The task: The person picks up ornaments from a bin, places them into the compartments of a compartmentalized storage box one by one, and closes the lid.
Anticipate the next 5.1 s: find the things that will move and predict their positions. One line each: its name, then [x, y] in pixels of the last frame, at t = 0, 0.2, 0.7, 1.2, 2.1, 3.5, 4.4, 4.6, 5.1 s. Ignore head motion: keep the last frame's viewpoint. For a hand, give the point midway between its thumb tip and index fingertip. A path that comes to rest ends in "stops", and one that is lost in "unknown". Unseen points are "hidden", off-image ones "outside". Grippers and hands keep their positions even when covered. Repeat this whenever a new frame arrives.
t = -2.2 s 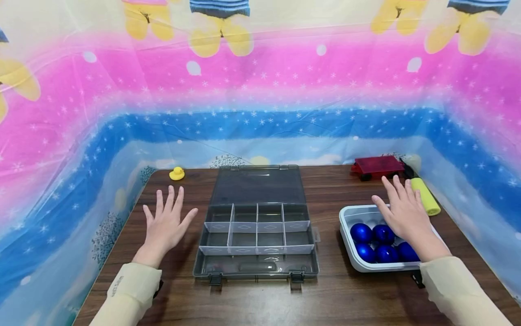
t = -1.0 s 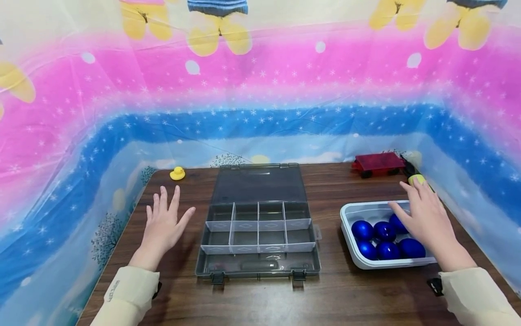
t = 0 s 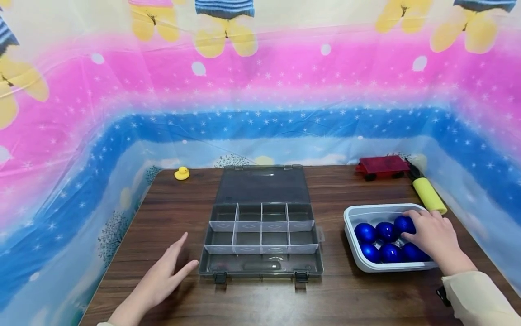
blue glitter ball ornament: [405, 225] [405, 225] [409, 222] [404, 212] [367, 199] [305, 204] [298, 213] stops
left hand: [192, 240] [198, 246] [202, 249] stops
right hand: [390, 223] [391, 222] [395, 218] [391, 209] [357, 197] [297, 199] [293, 207] [295, 205] [305, 207]

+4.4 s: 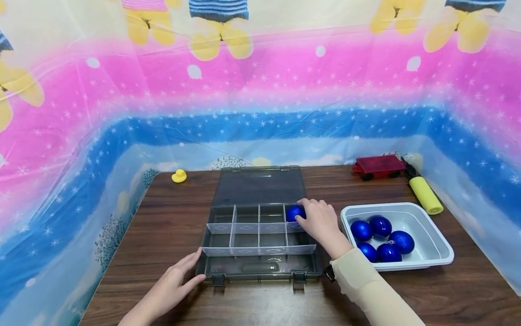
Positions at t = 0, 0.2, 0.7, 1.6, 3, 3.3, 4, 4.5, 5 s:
shiny dark blue ball ornament: [379, 226] [379, 226] [379, 226] [379, 226] [381, 228] [382, 226] [379, 218] [366, 213] [347, 214]
right hand: [290, 207] [292, 206] [302, 207] [349, 218] [370, 224] [371, 223] [370, 215] [358, 212] [340, 212]

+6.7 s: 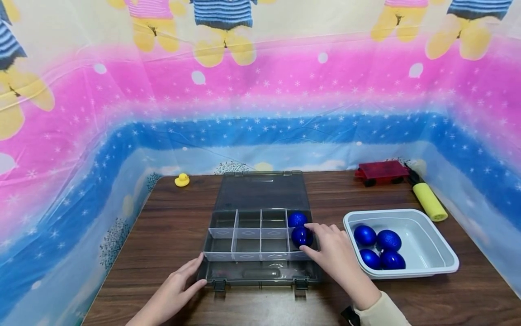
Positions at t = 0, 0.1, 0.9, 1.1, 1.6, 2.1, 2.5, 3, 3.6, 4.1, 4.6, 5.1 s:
blue glitter ball ornament: [388, 241] [388, 241] [388, 241] [388, 241] [388, 241] [388, 241] [388, 241] [388, 241] [389, 241] [389, 241] [391, 237] [387, 227]
right hand: [296, 232] [296, 233] [292, 235] [292, 235] [297, 230] [318, 234] [346, 233] [369, 232] [374, 234] [375, 234] [376, 230] [373, 221]

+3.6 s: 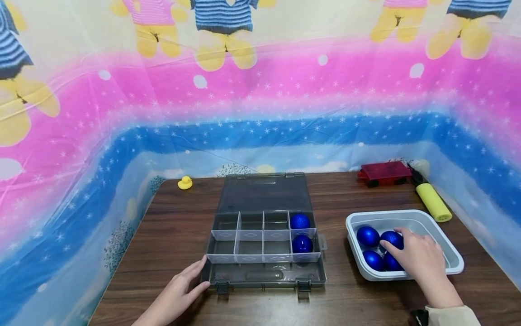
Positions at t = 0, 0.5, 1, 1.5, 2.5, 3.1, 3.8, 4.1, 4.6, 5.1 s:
blue glitter ball ornament: [392, 242] [392, 241] [393, 237] [389, 227] [344, 220] [309, 226] [284, 230] [280, 235] [279, 237] [277, 244]
right hand: [377, 235] [378, 235] [379, 231] [376, 222] [333, 214] [299, 219] [274, 225] [272, 229] stops

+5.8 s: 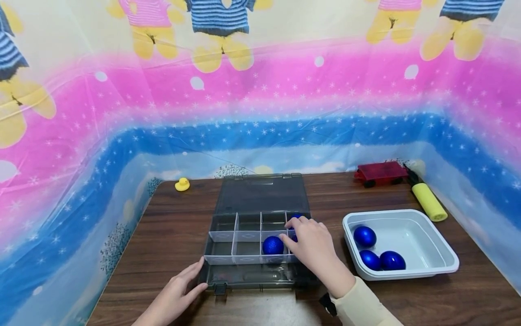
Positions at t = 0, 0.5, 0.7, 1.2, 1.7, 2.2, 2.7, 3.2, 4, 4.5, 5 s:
satin blue ball ornament: [365, 237] [365, 237] [365, 237] [365, 237] [365, 237] [364, 236] [367, 233] [367, 226] [329, 218] [297, 216] [276, 221]
right hand: [278, 229] [305, 220] [322, 220] [350, 224] [358, 229] [354, 230] [356, 228] [355, 221] [319, 213] [288, 211] [268, 217]

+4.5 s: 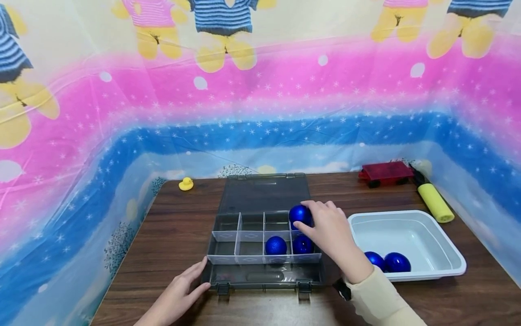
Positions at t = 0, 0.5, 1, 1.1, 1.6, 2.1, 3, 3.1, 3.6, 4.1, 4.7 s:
satin blue ball ornament: [300, 216] [279, 221] stops
right hand: [291, 211] [270, 217] [269, 215] [269, 215] [268, 216] [267, 215] [296, 226] [303, 224] [350, 223] [382, 240] [381, 248]

